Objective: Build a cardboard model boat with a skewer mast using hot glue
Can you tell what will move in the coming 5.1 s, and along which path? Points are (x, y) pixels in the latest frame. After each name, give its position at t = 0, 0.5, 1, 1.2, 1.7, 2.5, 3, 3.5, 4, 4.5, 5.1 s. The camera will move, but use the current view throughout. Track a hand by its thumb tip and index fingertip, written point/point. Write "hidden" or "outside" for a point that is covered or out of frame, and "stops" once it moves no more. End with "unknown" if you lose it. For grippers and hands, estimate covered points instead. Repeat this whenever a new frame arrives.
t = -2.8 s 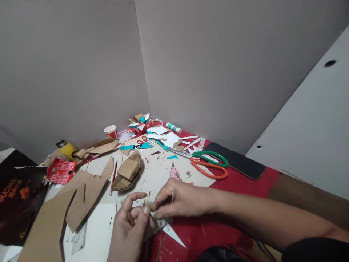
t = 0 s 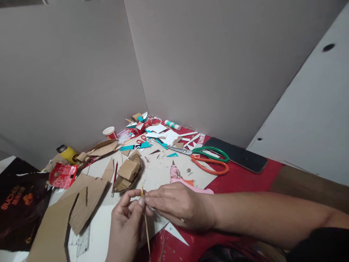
pair of wooden skewers tied with a rubber band: (146, 218) (144, 208) (142, 207) (145, 211) (136, 195) (143, 198) (146, 197) (145, 197) (144, 197) (139, 198) (145, 197)
left hand: (145, 199)/(142, 194) (142, 193)/(140, 192) (141, 194)/(138, 193) (142, 195)/(140, 195) (127, 189)/(133, 195) (140, 190)/(141, 192) (146, 193)/(143, 187) (146, 192)/(145, 192) (141, 193)/(143, 195) (135, 190)/(137, 193) (143, 189)/(147, 187)
right hand: (156, 212)/(145, 208) (148, 235)/(148, 229) (147, 234)/(147, 218) (149, 224)/(152, 221) (148, 209)/(149, 216) (152, 205)/(152, 214) (156, 204)/(154, 211) (156, 204)/(153, 212) (152, 202)/(153, 211) (152, 202)/(144, 199) (151, 202)/(149, 214)

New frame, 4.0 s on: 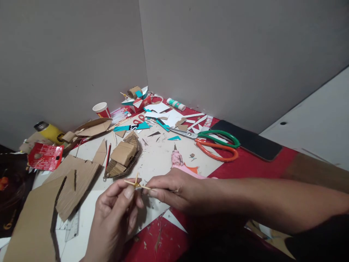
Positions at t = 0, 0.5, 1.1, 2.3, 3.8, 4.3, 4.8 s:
pair of wooden skewers tied with a rubber band: (141, 188) (134, 188) (142, 187) (135, 188) (149, 204) (154, 200) (155, 185)
left hand: (137, 186)/(139, 185) (129, 180)/(132, 182) (139, 178)/(144, 175) (130, 177)/(130, 172) (143, 186)/(143, 180) (149, 192)/(149, 181) (161, 196)/(160, 187)
right hand: (151, 195)/(150, 203) (150, 194)/(139, 188) (149, 192)/(145, 204) (156, 173)/(149, 172) (148, 209)/(153, 209) (149, 202)/(149, 205) (150, 178)/(153, 180)

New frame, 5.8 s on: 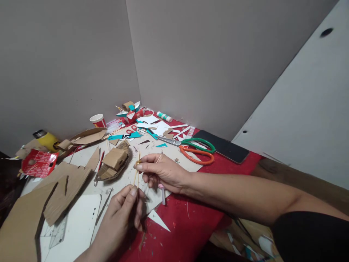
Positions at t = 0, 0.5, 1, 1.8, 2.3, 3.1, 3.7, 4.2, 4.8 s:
pair of wooden skewers tied with a rubber band: (136, 178) (127, 173) (124, 176) (104, 178) (105, 180) (104, 181) (106, 180) (102, 181) (110, 174)
left hand: (137, 187)/(144, 201) (130, 183)/(134, 196) (131, 183)/(135, 192) (122, 183)/(128, 191) (120, 180)/(120, 173) (116, 180)/(115, 172) (110, 173)/(111, 181) (108, 175)/(106, 190) (116, 176)/(121, 178)
right hand: (134, 168)/(139, 168) (140, 167)/(136, 164) (156, 180)/(157, 171) (105, 164)/(110, 167) (105, 169)/(112, 177) (105, 170)/(110, 176) (108, 186)/(106, 177) (110, 186)/(104, 177) (117, 173)/(112, 169)

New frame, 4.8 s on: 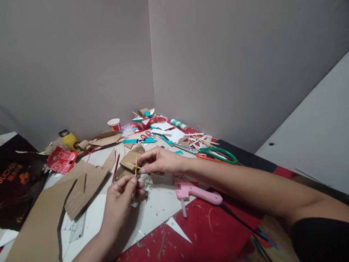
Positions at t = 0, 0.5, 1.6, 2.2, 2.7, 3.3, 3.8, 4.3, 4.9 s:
pair of wooden skewers tied with a rubber band: (137, 173) (148, 174) (150, 177) (151, 180) (156, 185) stops
left hand: (137, 177)/(140, 180) (148, 189)/(150, 187) (148, 190)/(151, 188) (150, 192)/(151, 186) unknown
right hand: (139, 173)/(132, 169) (152, 175)/(145, 171) (157, 180)/(158, 182) (156, 179)/(149, 176) (162, 163)/(152, 163) (169, 176)/(157, 174) (165, 189)/(149, 186) (171, 210)/(148, 196) (173, 208)/(156, 208)

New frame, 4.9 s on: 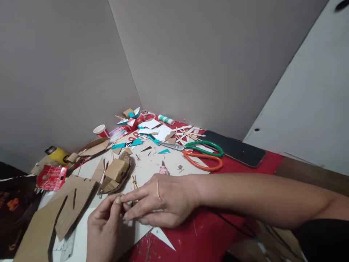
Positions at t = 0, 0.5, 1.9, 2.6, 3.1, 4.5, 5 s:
left hand: (125, 197)/(126, 200) (122, 195)/(128, 196) (124, 198)/(125, 207) (129, 199)/(127, 203) (137, 218)/(136, 229) unknown
right hand: (144, 225)/(129, 226) (135, 180)/(127, 182) (139, 209)/(121, 204) (152, 247)/outside (143, 193)/(127, 187) (140, 196)/(135, 193) (140, 193)/(137, 192)

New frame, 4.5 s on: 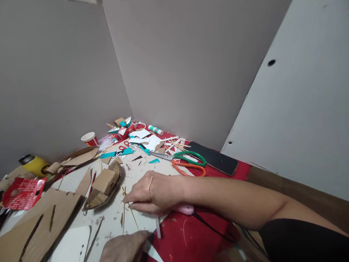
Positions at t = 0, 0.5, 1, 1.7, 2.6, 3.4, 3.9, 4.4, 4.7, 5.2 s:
right hand: (131, 210)/(126, 206) (131, 206)/(128, 205) (131, 204)/(125, 204) (134, 199)/(128, 199) (135, 209)/(133, 205) (136, 214)/(135, 209) unknown

